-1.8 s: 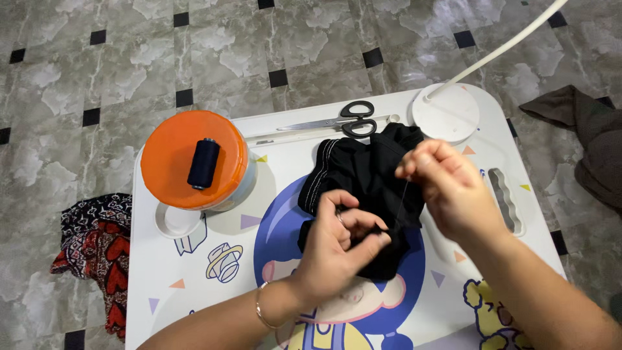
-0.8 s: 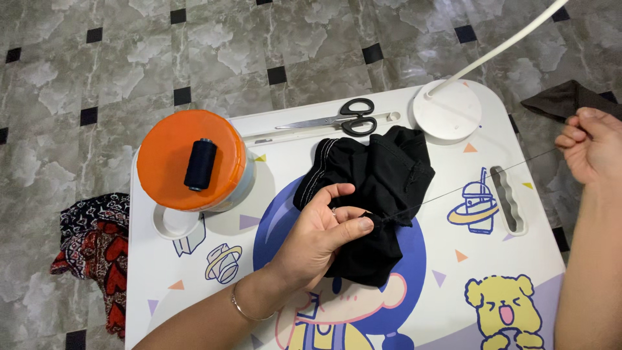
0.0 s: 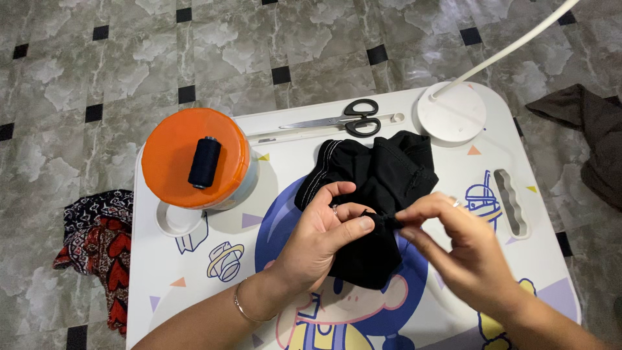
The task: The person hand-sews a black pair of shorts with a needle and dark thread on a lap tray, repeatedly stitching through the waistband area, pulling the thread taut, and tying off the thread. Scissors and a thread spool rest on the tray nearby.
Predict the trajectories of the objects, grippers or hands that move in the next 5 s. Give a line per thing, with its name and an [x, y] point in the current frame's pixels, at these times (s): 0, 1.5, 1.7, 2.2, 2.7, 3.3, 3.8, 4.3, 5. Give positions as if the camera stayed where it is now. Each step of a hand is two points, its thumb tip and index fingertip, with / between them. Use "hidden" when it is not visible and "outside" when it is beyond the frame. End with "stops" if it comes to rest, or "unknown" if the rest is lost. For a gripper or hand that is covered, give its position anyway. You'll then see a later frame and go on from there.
sewing needle with dark thread: [394, 222] [386, 231] [407, 234] [584, 179] [479, 218] [386, 253] [395, 283] [354, 320] [437, 257]
left hand: [364, 221]/[357, 188] [370, 229]/[357, 191] [376, 238]/[358, 194] [380, 250]/[365, 203] [383, 257]/[365, 204] [381, 253]/[362, 203] [386, 267]/[366, 215] [389, 257]/[367, 229] [376, 248]/[364, 205]
right hand: [409, 235]/[404, 218] [399, 245]/[419, 229] [419, 245]/[413, 233] [606, 175]/[596, 170] [613, 182]/[616, 174] [383, 271]/[384, 253] [407, 292]/[400, 284] [361, 314]/[363, 319] [450, 273]/[446, 266]

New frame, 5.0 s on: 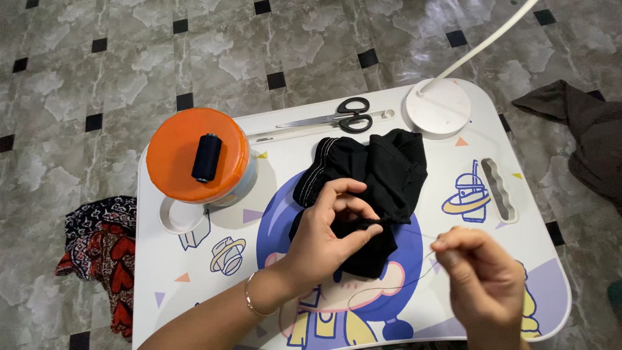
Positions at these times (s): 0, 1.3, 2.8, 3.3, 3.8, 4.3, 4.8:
sewing needle with dark thread: [432, 239] [377, 223] [373, 218] [380, 213] [376, 209] [429, 131] [531, 139]
left hand: [374, 233]/[361, 193] [368, 226]/[368, 218] [370, 240]/[370, 228] [370, 239]/[372, 228] [373, 235]/[371, 228] [377, 228]/[383, 228] [367, 219]/[378, 220]
right hand: [446, 254]/[441, 247] [393, 231]/[389, 220] [390, 237]/[406, 220] [399, 216]/[394, 198] [385, 213]/[383, 210] [442, 114]/[435, 116] [541, 124]/[544, 122]

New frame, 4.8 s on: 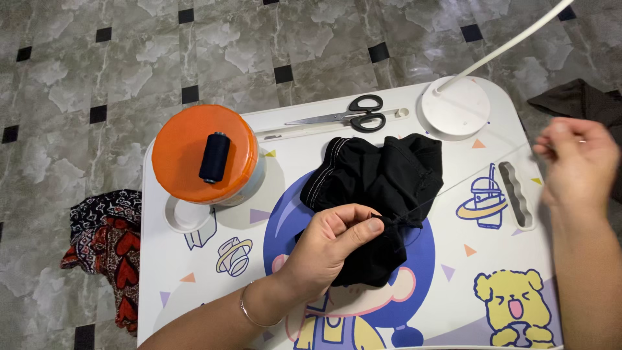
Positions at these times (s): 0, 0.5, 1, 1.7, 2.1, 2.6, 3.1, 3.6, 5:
black shorts: [377, 194] [374, 197] [376, 197] [377, 201] [375, 203] [375, 201] [374, 200] [375, 191] [359, 174]
sewing needle with dark thread: [546, 142] [549, 157] [421, 226] [438, 297] [470, 261] [416, 233] [389, 308] [428, 287] [366, 225]
left hand: [376, 225]/[386, 226] [372, 225]/[381, 226] [371, 224]/[379, 226] [384, 236]/[390, 235] [385, 238]/[394, 234] [389, 245]/[395, 240] [385, 235]/[393, 230] [357, 193]/[367, 190] [362, 205]/[367, 197]
right hand: [557, 126]/[560, 124] [575, 137]/[575, 136] [425, 257]/[422, 216] [482, 349]/[482, 343] [477, 278]/[470, 271] [422, 243]/[413, 241] [391, 327]/[395, 316] [419, 305]/[420, 274] [365, 245]/[359, 229]

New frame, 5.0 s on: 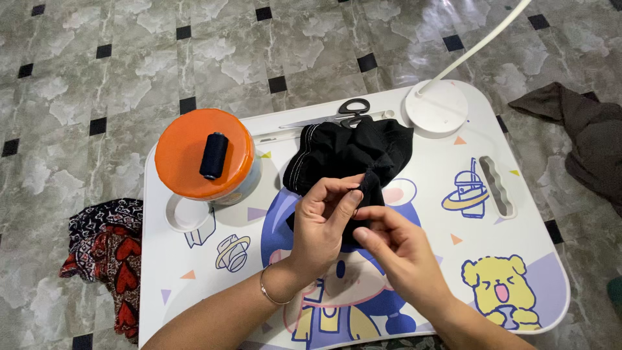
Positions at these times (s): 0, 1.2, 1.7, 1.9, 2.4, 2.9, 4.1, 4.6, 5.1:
sewing needle with dark thread: [360, 216] [329, 294] [319, 312] [322, 303] [320, 290] [347, 295] [448, 181] [383, 196] [375, 202]
left hand: [355, 195]/[360, 189] [373, 214]/[372, 203] [377, 214]/[372, 204] [380, 214]/[375, 204] [377, 211]/[376, 203] [380, 214]/[375, 206] [372, 214]/[378, 213] [369, 210]/[368, 207] [365, 212]/[367, 208]
right hand: [359, 235]/[354, 221] [344, 291]/[348, 292] [334, 303]/[338, 309] [329, 301]/[336, 307] [326, 295]/[331, 297] [357, 294]/[362, 297] [441, 192]/[448, 166] [398, 211]/[392, 197] [393, 211]/[387, 198]

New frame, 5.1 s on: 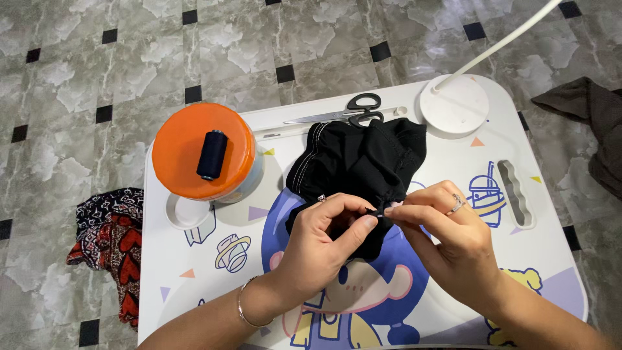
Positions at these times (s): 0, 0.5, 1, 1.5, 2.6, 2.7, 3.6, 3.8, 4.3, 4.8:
black shorts: [358, 177] [355, 178] [355, 179] [354, 178] [359, 179] [358, 179] [366, 192] stops
sewing needle with dark thread: [382, 213] [372, 221] [377, 225] [382, 225] [563, 165] [585, 160] [614, 138] [572, 157] [429, 219] [392, 236]
left hand: [371, 223]/[373, 218] [369, 228]/[359, 222] [367, 226]/[361, 217] [368, 241]/[375, 225] [372, 222]/[373, 212] [372, 222]/[373, 218] [376, 229]/[379, 235] [372, 226]/[377, 231] [372, 223]/[380, 229] [373, 230]/[380, 231]
right hand: [401, 222]/[394, 210] [380, 234]/[382, 219] [386, 240]/[389, 216] [392, 233]/[391, 204] [580, 177]/[571, 176] outside/[603, 172] outside/[619, 137] [615, 136]/[610, 130] [434, 236]/[436, 209] [404, 254]/[423, 241]

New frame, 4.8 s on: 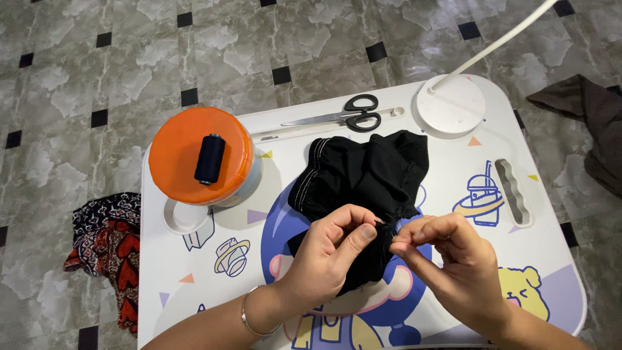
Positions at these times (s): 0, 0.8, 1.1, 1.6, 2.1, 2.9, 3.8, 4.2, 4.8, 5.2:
sewing needle with dark thread: [390, 235] [417, 238] [432, 236] [495, 273] [448, 254] [400, 234] [408, 244] [394, 296] [360, 328] [347, 315]
left hand: [371, 229]/[378, 230] [375, 234]/[382, 232] [376, 234]/[382, 237] [379, 235]/[384, 231] [374, 229]/[376, 227] [380, 239]/[385, 234] [379, 239]/[384, 233] [386, 253]/[384, 246] [392, 260]/[390, 244] [395, 248]/[393, 240]
right hand: [402, 253]/[421, 239] [418, 251]/[434, 235] [436, 247]/[446, 227] [529, 263]/[534, 261] [595, 216]/[589, 207] [402, 253]/[402, 234] [419, 255]/[411, 251] [404, 313]/[403, 310] [372, 331]/[373, 333] [362, 320]/[359, 320]

